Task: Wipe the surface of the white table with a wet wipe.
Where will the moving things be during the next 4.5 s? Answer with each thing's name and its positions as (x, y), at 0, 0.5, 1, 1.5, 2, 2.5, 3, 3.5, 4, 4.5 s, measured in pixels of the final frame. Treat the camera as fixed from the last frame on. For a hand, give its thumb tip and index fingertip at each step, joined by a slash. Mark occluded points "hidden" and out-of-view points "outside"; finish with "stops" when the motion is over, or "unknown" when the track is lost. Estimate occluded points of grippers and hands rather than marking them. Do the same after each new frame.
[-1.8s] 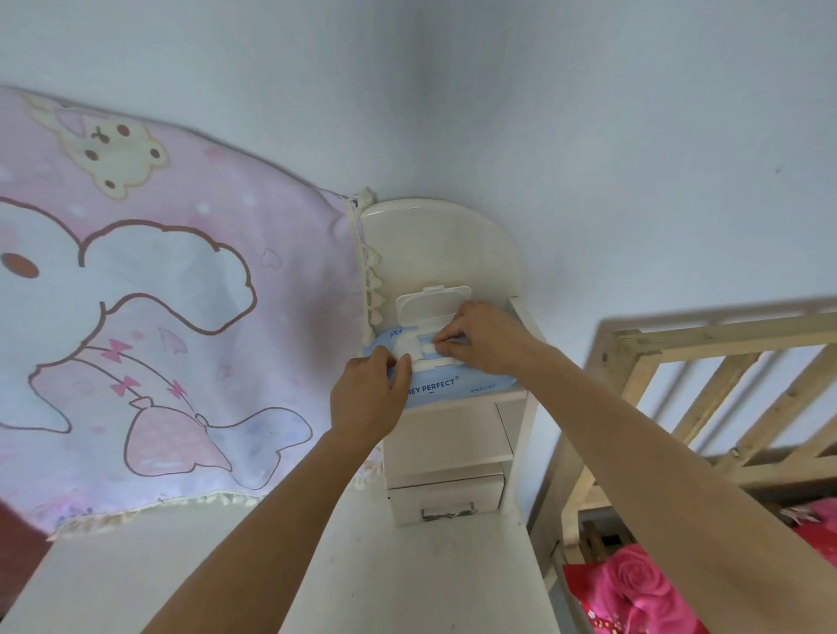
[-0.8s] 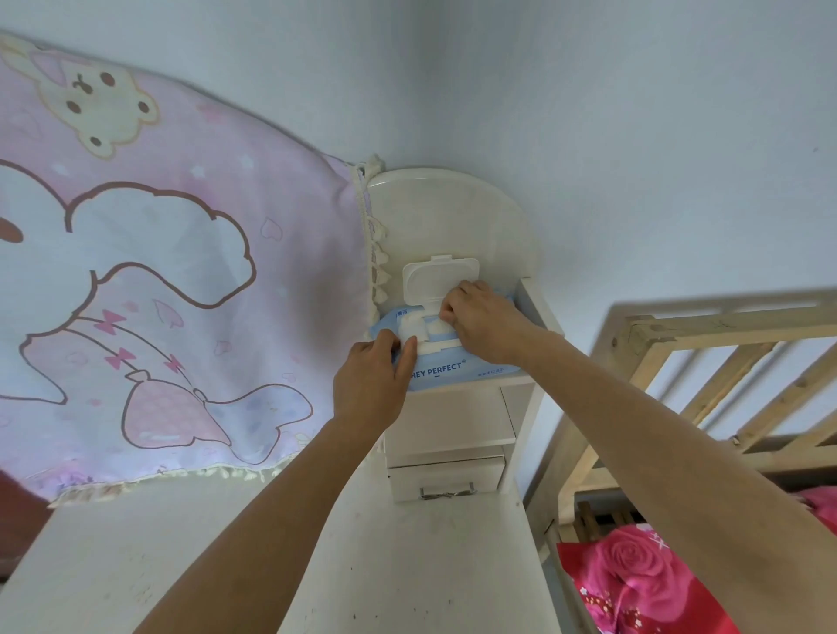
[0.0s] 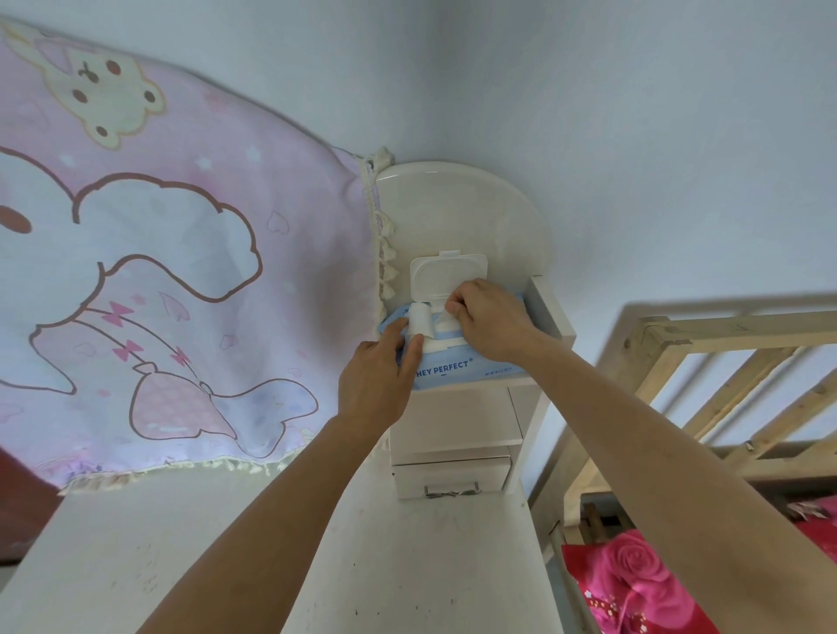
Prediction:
blue wet wipe pack with flip lid: (451, 344) (457, 341) (458, 340) (461, 336) (458, 339) (453, 337) (449, 344) (462, 331) stops
white wet wipe: (445, 320) (458, 313) (459, 292) (494, 264) (542, 257) (510, 364) (503, 369) (502, 541) (477, 582) (456, 571)
left hand: (415, 339)/(405, 321) (414, 339)/(404, 329) (414, 338)/(399, 337) (415, 341)/(398, 347) (414, 342)/(400, 348) (429, 349)/(466, 313) (451, 300)/(441, 251) (470, 378)/(457, 335) (454, 604)/(436, 534) (445, 527)/(455, 539)
right hand: (452, 301)/(454, 307) (477, 296)/(463, 290) (481, 259)/(471, 268) (532, 207)/(515, 206) (571, 137)/(552, 151) (538, 277)/(529, 278) (522, 292)/(517, 295) (515, 464)/(511, 468) (499, 529)/(488, 540) (516, 537)/(471, 558)

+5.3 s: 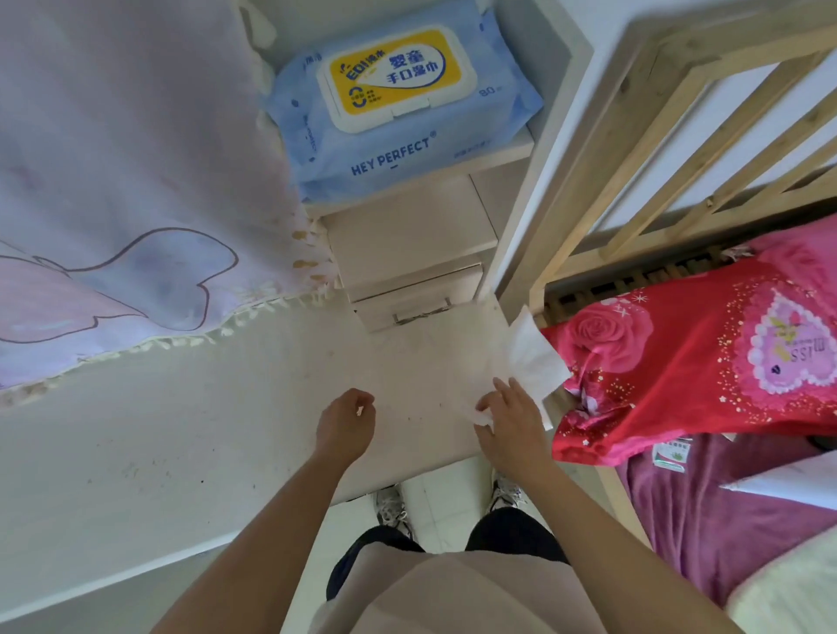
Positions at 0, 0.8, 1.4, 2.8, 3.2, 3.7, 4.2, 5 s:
white wet wipe: (523, 369) (444, 371) (412, 352) (390, 382) (413, 349) (503, 369) (380, 390) (426, 400)
left hand: (366, 405)/(371, 398) (349, 417)/(363, 397) (346, 423)/(358, 405) (323, 406)/(340, 390) (289, 409)/(306, 392) (289, 408)/(303, 393) (290, 411)/(304, 393) (261, 449)/(264, 417)
right hand: (483, 423)/(483, 404) (429, 380)/(444, 350) (418, 355)/(413, 328) (416, 384)/(397, 362) (417, 357)/(419, 329) (521, 368)/(524, 344) (408, 401)/(394, 367) (453, 398)/(446, 373)

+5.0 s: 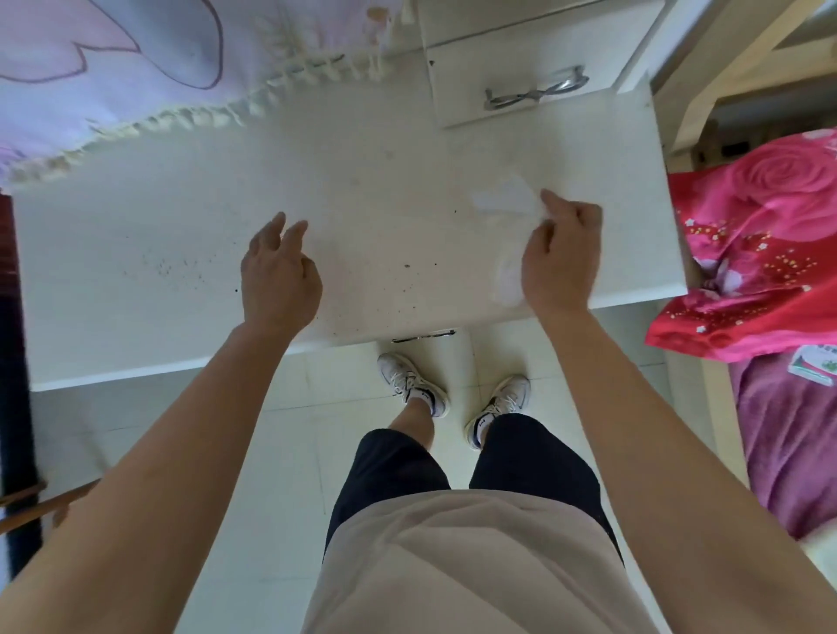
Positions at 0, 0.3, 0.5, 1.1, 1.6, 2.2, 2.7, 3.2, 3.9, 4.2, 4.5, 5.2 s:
white wet wipe: (513, 229) (532, 240) (356, 259) (447, 234) (411, 182) (306, 152) (196, 182) (296, 91) (143, 158) (343, 133) (310, 133) (273, 173)
left hand: (295, 261)/(299, 225) (277, 300)/(292, 271) (255, 284)/(279, 264) (217, 276)/(229, 257) (215, 280)/(232, 257) (177, 277)/(188, 240) (140, 241)/(152, 214) (145, 243)/(154, 212) (145, 245)/(152, 211) (151, 250)/(154, 211) (142, 239)/(154, 209) (124, 308)/(123, 285)
right hand: (553, 228)/(549, 193) (550, 296)/(562, 243) (386, 305)/(384, 259) (466, 238)/(483, 198) (445, 194)/(450, 150) (347, 162)/(324, 121) (238, 170)/(213, 156) (308, 121)/(310, 87) (174, 176)/(158, 160) (364, 160)/(371, 131) (317, 169)/(333, 154) (287, 220)/(297, 180)

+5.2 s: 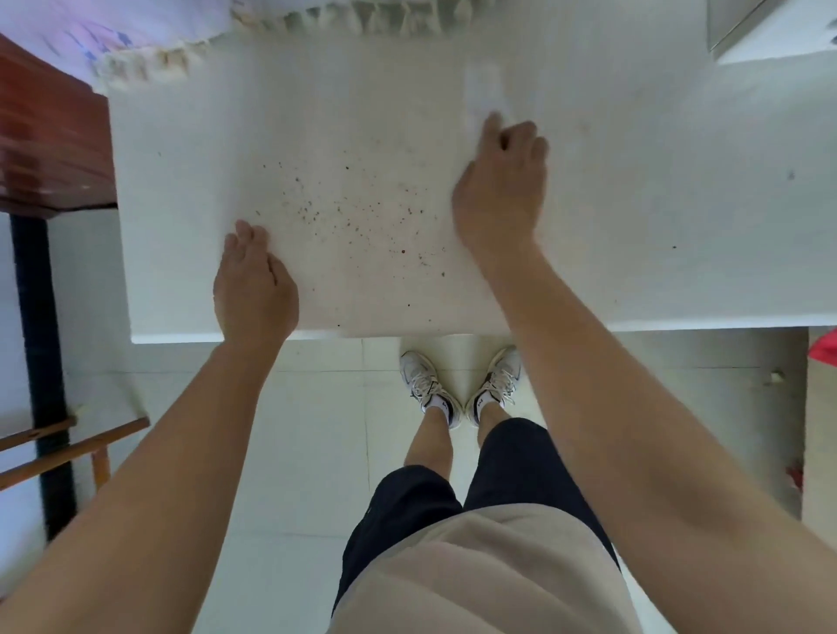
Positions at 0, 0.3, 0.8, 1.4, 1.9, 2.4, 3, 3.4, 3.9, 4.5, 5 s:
white wet wipe: (484, 105) (377, 160) (457, 202) (488, 252) (446, 213) (295, 171) (418, 103) (273, 154) (185, 180) (140, 132) (273, 60)
left hand: (261, 258)/(254, 228) (260, 257)/(255, 226) (268, 273)/(259, 234) (216, 270)/(235, 241) (155, 257)/(182, 244) (148, 252)/(178, 241) (143, 249)/(182, 249) (99, 241)/(130, 222) (90, 254)/(112, 228) (87, 246)/(119, 229) (82, 242)/(119, 231)
right hand: (489, 169)/(507, 117) (446, 159)/(434, 112) (435, 271)/(445, 230) (463, 309)/(493, 269) (461, 237)/(498, 201) (297, 222)/(293, 184) (429, 161)/(449, 99) (316, 172)/(307, 113) (192, 239)/(191, 194) (183, 194)/(166, 140) (287, 82)/(295, 51)

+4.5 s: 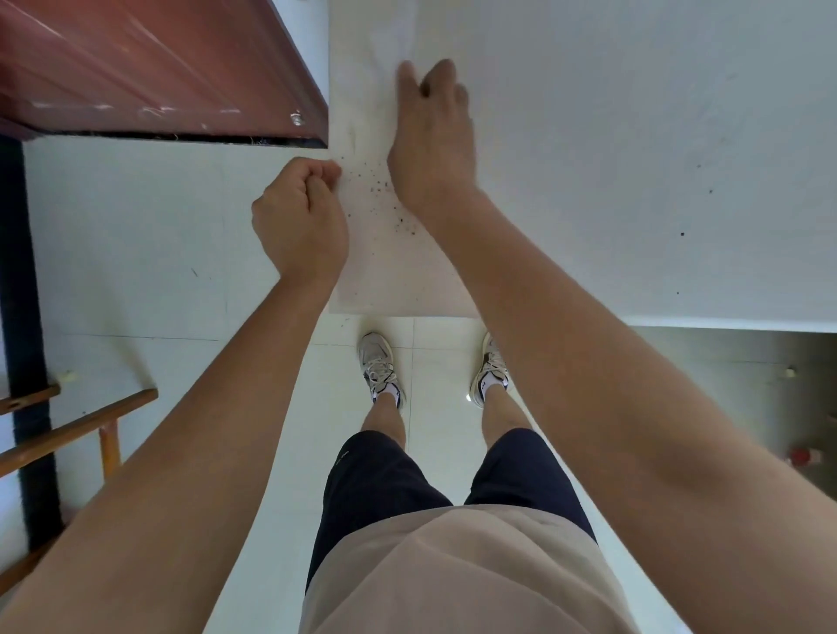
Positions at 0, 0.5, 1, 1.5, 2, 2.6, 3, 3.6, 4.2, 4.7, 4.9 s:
white wet wipe: (399, 46) outside (327, 34) (396, 88) outside (630, 183) (411, 179) (633, 200) (538, 140) (353, 123) (482, 60)
left hand: (307, 187)/(336, 169) (303, 181)/(339, 172) (308, 176)/(340, 174) (289, 223)/(321, 207) (289, 242)/(317, 224) (306, 263)/(330, 237) (294, 283)/(322, 260) (299, 296)/(328, 281) (292, 302)/(320, 291) (288, 311)/(317, 308) (290, 311)/(318, 310)
right hand: (431, 134)/(415, 63) (620, 12)/outside (380, 67)/(357, 28) (396, 159)/(395, 106) (552, 35)/outside (676, 199)/(680, 162) (435, 259)/(429, 199) (588, 256)/(616, 241) (549, 190)/(563, 158) (408, 124)/(386, 95) (500, 132)/(494, 109)

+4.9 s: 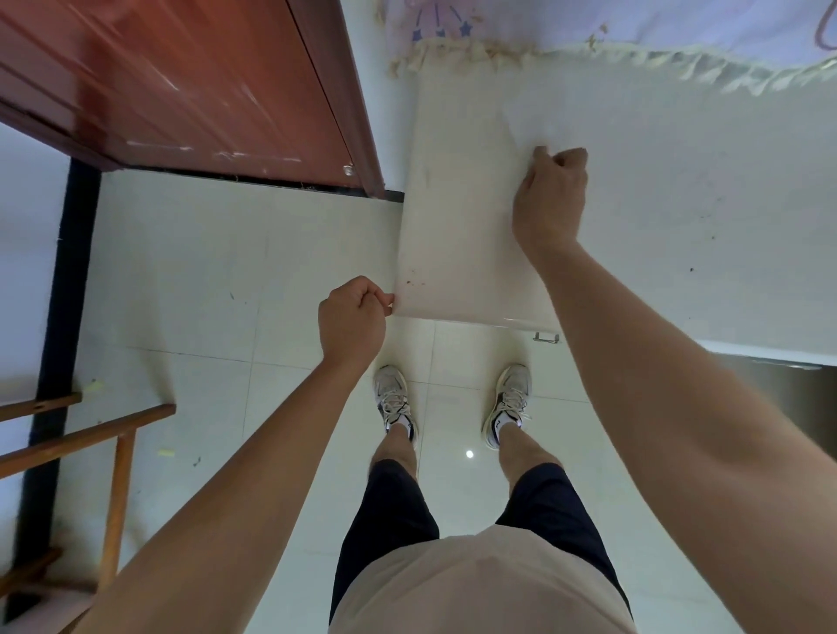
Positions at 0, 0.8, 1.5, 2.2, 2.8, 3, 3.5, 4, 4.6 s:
white wet wipe: (534, 128) (670, 234) (608, 211) (548, 153) (449, 86) (402, 205) outside outside outside
left hand: (362, 308)/(389, 307) (364, 310)/(390, 311) (369, 277)/(379, 255) (387, 254)/(399, 236) (407, 246)/(405, 227) (388, 261)/(404, 246) outside unknown
right hand: (545, 181)/(539, 164) (636, 277)/(644, 278) (630, 255)/(633, 227) (579, 190)/(576, 167) (478, 133)/(455, 81) (446, 202)/(414, 189) outside outside outside

